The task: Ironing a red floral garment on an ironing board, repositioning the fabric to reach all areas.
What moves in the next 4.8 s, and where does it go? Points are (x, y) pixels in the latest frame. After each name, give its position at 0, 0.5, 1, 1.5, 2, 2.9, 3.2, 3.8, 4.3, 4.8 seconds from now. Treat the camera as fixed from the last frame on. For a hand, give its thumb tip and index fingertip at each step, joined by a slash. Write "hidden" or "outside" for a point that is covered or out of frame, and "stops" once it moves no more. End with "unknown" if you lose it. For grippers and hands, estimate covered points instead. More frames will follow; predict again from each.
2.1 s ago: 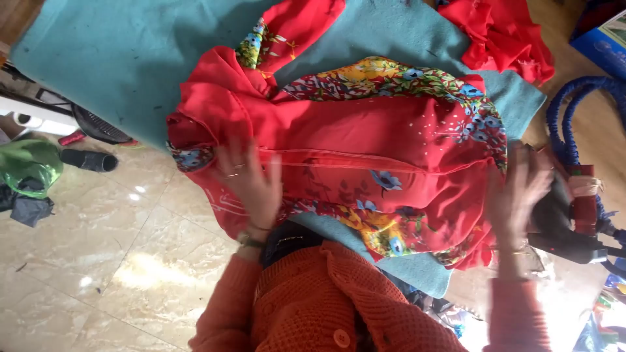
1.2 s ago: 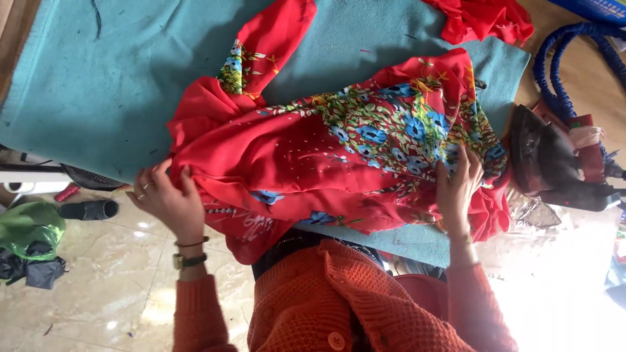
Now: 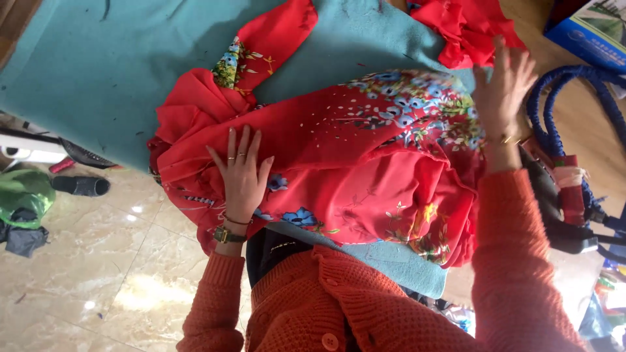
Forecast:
left hand: (272, 156)/(259, 132) (274, 151)/(261, 125) (277, 149)/(262, 122) (323, 189)/(315, 163) (318, 202)/(297, 169) (383, 240)/(406, 220) (374, 208)/(384, 194) (311, 193)/(305, 170) (326, 193)/(318, 167) (334, 197)/(330, 171)
right hand: (478, 66)/(499, 36) (426, 165)/(428, 157) (463, 162)/(470, 153) (356, 161)/(355, 151) (442, 167)/(442, 159) (392, 98)/(385, 89) (401, 126)/(407, 107) (421, 163)/(420, 154) (432, 176)/(428, 168) (393, 180)/(397, 160)

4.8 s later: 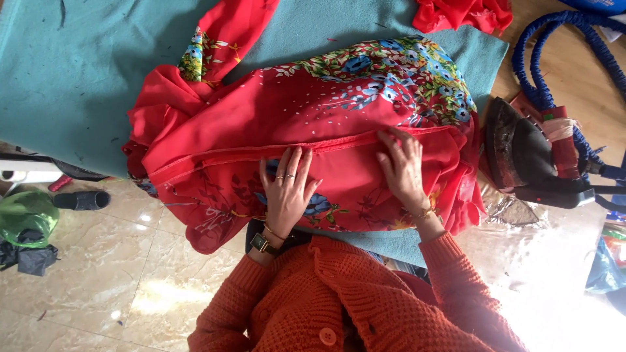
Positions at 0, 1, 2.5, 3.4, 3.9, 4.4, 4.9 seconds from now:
red floral garment: (305, 142) (306, 142) (296, 145) (286, 143) (289, 141) stops
steam iron with blue hose: (530, 154) (530, 154) (419, 158) (343, 165) (351, 163) stops
left hand: (320, 179)/(311, 152) (378, 166)/(370, 141) (349, 172)/(338, 145) (276, 171)/(261, 151) (258, 166)/(254, 153) (254, 161)/(255, 155) (249, 162)/(252, 154)
right hand: (378, 153)/(380, 132) (406, 152)/(408, 134) (429, 157)/(437, 131) (343, 169)/(352, 141) (352, 167)/(374, 136) (345, 168)/(370, 136) (353, 171)/(365, 144)

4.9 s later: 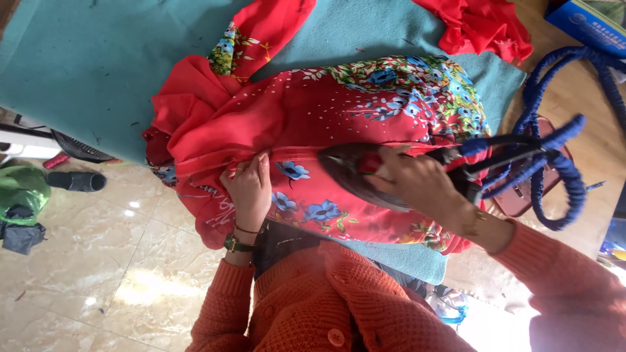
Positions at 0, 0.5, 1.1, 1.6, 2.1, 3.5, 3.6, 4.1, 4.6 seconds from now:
red floral garment: (308, 145) (322, 149) (321, 145) (323, 145) (320, 148) (312, 140) (309, 142) (315, 146) (317, 148)
steam iron with blue hose: (370, 174) (506, 226) (543, 194) (534, 177) stops
left hand: (266, 161)/(268, 153) (276, 161)/(270, 150) (284, 166)/(269, 151) (288, 139)/(280, 137) (153, 159)/(150, 164) (323, 158)/(322, 135) (348, 200)/(359, 180) (340, 187)/(346, 173) (326, 100)/(328, 96)
right hand: (370, 181)/(385, 156) (536, 207)/(523, 196) (582, 168)/(577, 176) (568, 146)/(598, 125) (433, 178)/(447, 152) (403, 157)/(415, 138) (393, 188)/(410, 163) (433, 169)/(440, 156) (405, 84)/(408, 83)

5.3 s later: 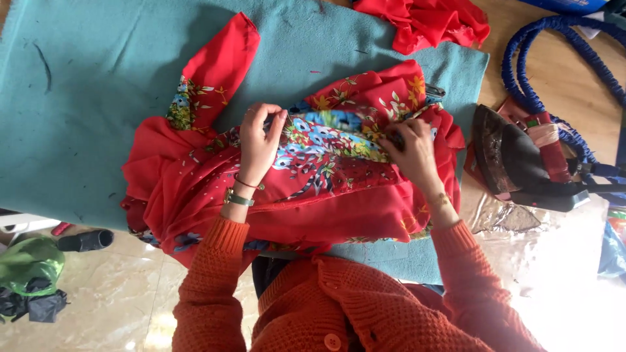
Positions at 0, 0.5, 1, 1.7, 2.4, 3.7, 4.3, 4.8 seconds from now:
steam iron with blue hose: (516, 158) (516, 158) (516, 158) (516, 158) (516, 158) (516, 158) (522, 154) (441, 199)
left hand: (283, 113)/(281, 113) (273, 106)/(268, 100) (289, 234)/(277, 215) (303, 229)/(283, 206) (326, 223)/(312, 198) (379, 206)/(370, 180) (363, 208)/(345, 181) (359, 212)/(340, 185)
right hand: (381, 141)/(389, 129) (395, 57)/(395, 32) (414, 180)/(410, 159) (423, 169)/(424, 149) (323, 196)/(319, 186) (384, 196)/(380, 172) (532, 128)/(543, 114) (455, 190)/(452, 163)

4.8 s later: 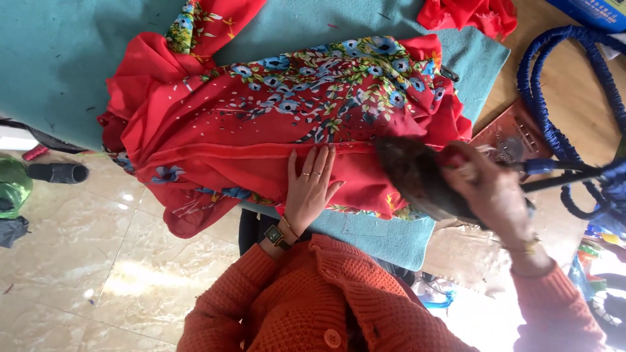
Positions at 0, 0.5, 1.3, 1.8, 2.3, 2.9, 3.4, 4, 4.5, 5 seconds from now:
red floral garment: (282, 132) (281, 131) (270, 130) (277, 131) (277, 130) (269, 125) (276, 128) (284, 129) (287, 132) (289, 133)
steam iron with blue hose: (430, 181) (382, 176) (300, 169) (382, 175) (380, 177) (266, 172) (364, 196) (547, 210) (522, 164) (514, 161)
left hand: (346, 181)/(332, 148) (312, 182)/(302, 153) (243, 171)/(235, 148) (241, 169)/(235, 147) (231, 169)/(219, 147) (207, 170)/(201, 149) (207, 170)/(197, 149) (311, 184)/(302, 151) (309, 180)/(304, 152) (326, 204)/(333, 196)
right hand: (447, 171)/(450, 143) (389, 179)/(393, 146) (302, 181)/(307, 153) (392, 179)/(406, 149) (388, 177)/(401, 154) (271, 181)/(275, 153) (386, 196)/(387, 174) (560, 170)/(568, 173) (546, 122)/(549, 139) (408, 112)/(413, 94)

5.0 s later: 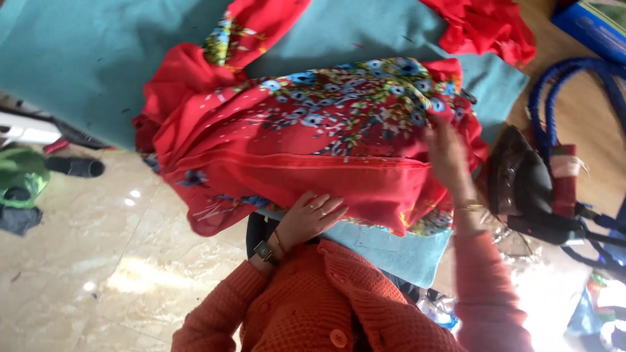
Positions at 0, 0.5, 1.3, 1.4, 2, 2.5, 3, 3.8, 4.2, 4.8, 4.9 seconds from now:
steam iron with blue hose: (530, 186) (530, 186) (530, 186) (530, 186) (530, 186) (530, 186) (422, 197) (350, 188) (354, 185) (464, 230) (507, 249)
left hand: (340, 216)/(348, 208) (336, 220)/(342, 211) (309, 197)/(307, 167) (314, 188)/(313, 162) (306, 156)/(304, 125) (318, 189)/(311, 155) (296, 187)/(282, 155) (269, 173)/(268, 155) (268, 174)/(267, 155) (272, 177)/(268, 156) (273, 179)/(267, 156)
right hand: (425, 131)/(430, 114) (478, 120)/(488, 115) (396, 233)/(403, 210) (406, 205)/(411, 185) (410, 164)/(420, 133) (551, 157)/(562, 151) (437, 192)/(442, 163) (358, 198)/(372, 172) (355, 198)/(367, 171) (471, 212)/(481, 197) (523, 238)/(512, 217)

